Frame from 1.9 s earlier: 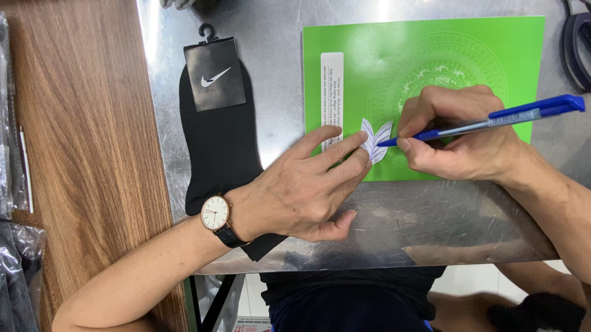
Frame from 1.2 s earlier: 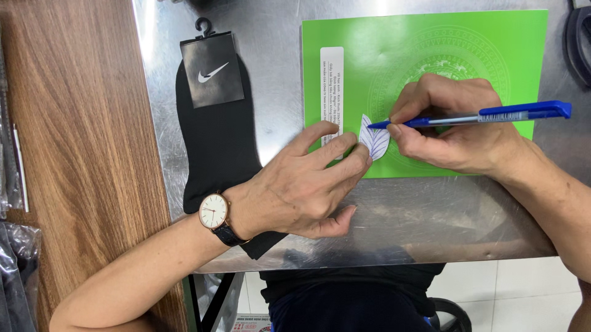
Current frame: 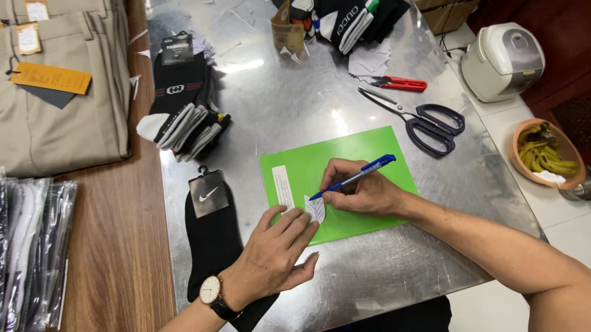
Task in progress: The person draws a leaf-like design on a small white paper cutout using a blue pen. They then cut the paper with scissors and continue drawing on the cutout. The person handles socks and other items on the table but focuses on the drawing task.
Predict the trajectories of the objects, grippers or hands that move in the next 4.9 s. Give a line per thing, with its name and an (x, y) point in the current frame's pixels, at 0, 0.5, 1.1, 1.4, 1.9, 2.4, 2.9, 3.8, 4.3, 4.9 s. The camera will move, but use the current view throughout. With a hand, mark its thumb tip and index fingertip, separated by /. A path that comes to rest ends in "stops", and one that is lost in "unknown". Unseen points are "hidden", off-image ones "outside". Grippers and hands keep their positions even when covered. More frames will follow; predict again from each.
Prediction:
blue ballpoint pen: (353, 178) (354, 184) (358, 189) (358, 189) (355, 189) (359, 188) (360, 195) (360, 197) (361, 196) (359, 201)
white leaf-shaped paper cutout: (314, 209) (312, 221) (314, 230) (319, 232) (319, 231) (318, 228) (317, 221) stops
left hand: (315, 259)/(316, 224) (312, 269)/(312, 235) (314, 272)/(313, 246) (317, 279)/(318, 250) (316, 278)/(319, 246) (313, 272)/(315, 241) (313, 266)/(316, 235) (316, 264)/(312, 242) (312, 258)/(314, 232) (313, 260)/(313, 232)
right hand: (327, 201)/(327, 193) (328, 206)/(330, 198) (331, 209)/(332, 201) (333, 213)/(332, 204) (329, 210)/(330, 203) (332, 209)/(335, 203) (333, 222)/(340, 215) (329, 217)/(336, 210) (332, 219)/(340, 214) (329, 222)/(333, 214)

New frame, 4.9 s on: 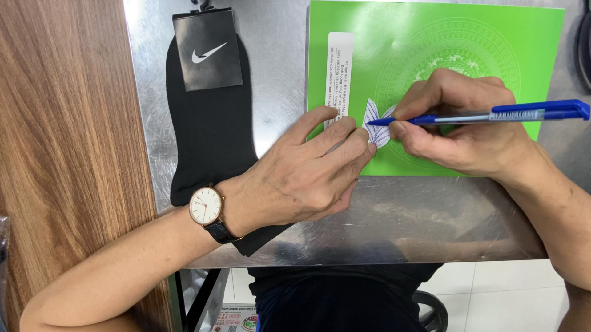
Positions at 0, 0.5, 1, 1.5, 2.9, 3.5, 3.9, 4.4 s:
blue ballpoint pen: (478, 117) (482, 124) (471, 123) (490, 114) (482, 127) (475, 125) (480, 120) (478, 119)
left hand: (351, 178)/(372, 144) (348, 180)/(355, 152) (347, 184)/(365, 145) (347, 182)/(367, 144) (348, 184)/(373, 142) (348, 185)/(373, 145) stops
right hand: (397, 128)/(409, 118) (399, 141)/(417, 134) (392, 136)/(404, 125) (412, 131)/(424, 121) (399, 135)/(414, 120) (396, 132)/(411, 119) (400, 122)/(415, 110) (400, 118)/(418, 110)

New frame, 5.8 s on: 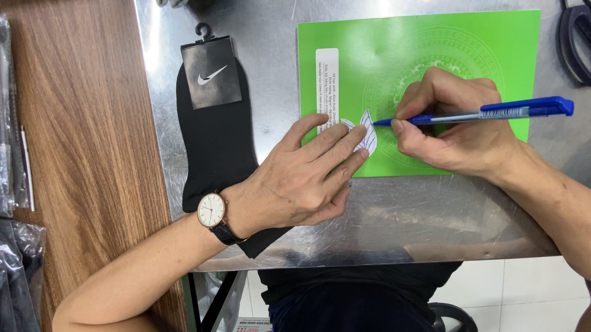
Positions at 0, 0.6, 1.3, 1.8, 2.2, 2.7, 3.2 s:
blue ballpoint pen: (473, 115) (473, 114) (475, 115) (473, 125) (471, 130) (458, 132) (495, 76)
white leaf-shaped paper cutout: (362, 135) (360, 135) (358, 134) (358, 135) (358, 133) (363, 129) (372, 128)
left hand: (343, 189)/(362, 151) (344, 190)/(362, 149) (342, 190)/(360, 149) (345, 189)/(358, 146) (344, 188)/(356, 146) (341, 188)/(361, 138) (339, 197)/(363, 144)
right hand: (394, 126)/(413, 120) (392, 130)/(410, 123) (395, 131)/(413, 126) (393, 139)/(410, 131) (390, 149)/(411, 139) (396, 157)/(410, 149) (407, 106)/(423, 96)

